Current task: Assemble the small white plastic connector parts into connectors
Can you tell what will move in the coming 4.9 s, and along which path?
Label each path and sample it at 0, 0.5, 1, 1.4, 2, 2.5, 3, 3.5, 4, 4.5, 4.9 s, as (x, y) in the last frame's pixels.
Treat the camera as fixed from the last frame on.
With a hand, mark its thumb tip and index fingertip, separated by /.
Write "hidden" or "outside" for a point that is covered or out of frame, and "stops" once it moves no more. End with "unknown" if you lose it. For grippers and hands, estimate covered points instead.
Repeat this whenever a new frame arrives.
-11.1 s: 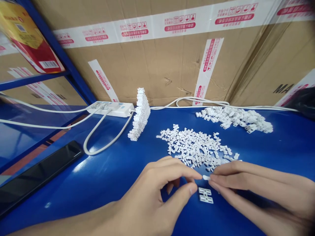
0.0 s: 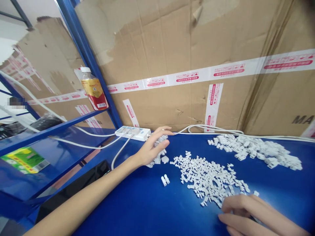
bunch of assembled white connectors: (158, 151) (160, 147) (157, 150) (152, 148) (153, 147) (154, 149) (154, 144) (153, 145) (153, 145) (152, 144) (158, 145)
left hand: (170, 140)/(176, 137) (190, 193)/(190, 155) (173, 167)/(175, 162) (179, 174)/(180, 167) (167, 167)/(163, 170) (168, 162)/(169, 157) (173, 162)/(178, 150) (179, 171)/(179, 167) (180, 165)/(184, 158) (183, 163)/(186, 150) (179, 173)/(174, 146)

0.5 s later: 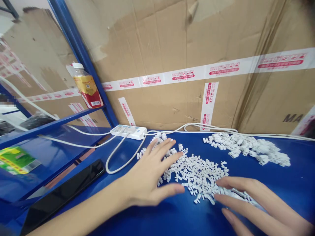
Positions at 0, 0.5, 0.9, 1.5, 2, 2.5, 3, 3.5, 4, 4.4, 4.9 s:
bunch of assembled white connectors: (155, 146) (152, 148) (147, 146) (148, 146) (149, 147) (149, 142) (148, 143) (149, 144) (148, 143) (153, 144) (157, 145)
left hand: (184, 190)/(185, 153) (168, 165)/(170, 160) (173, 172)/(175, 165) (162, 165)/(158, 168) (164, 160)/(165, 156) (169, 160)/(174, 148) (174, 169)/(174, 165) (175, 163)/(179, 156) (178, 161)/(182, 148) (174, 171)/(170, 144) (174, 156)/(174, 140)

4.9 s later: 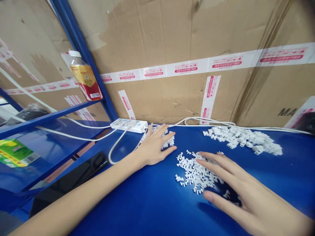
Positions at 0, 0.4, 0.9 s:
left hand: (176, 148)/(175, 133) (191, 180)/(192, 172) (185, 186)/(186, 185)
right hand: (207, 195)/(198, 161) (238, 149)/(231, 146) (231, 150)/(230, 148)

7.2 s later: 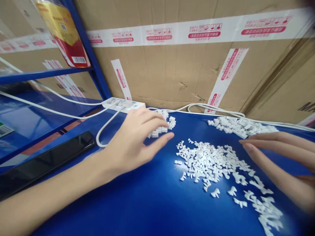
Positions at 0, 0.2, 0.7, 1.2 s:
left hand: (172, 137)/(169, 131) (194, 188)/(193, 180) (186, 176)/(186, 181) (186, 168)/(188, 173)
right hand: (254, 154)/(245, 144) (249, 144)/(247, 136) (240, 145)/(240, 141) (236, 148)/(235, 141)

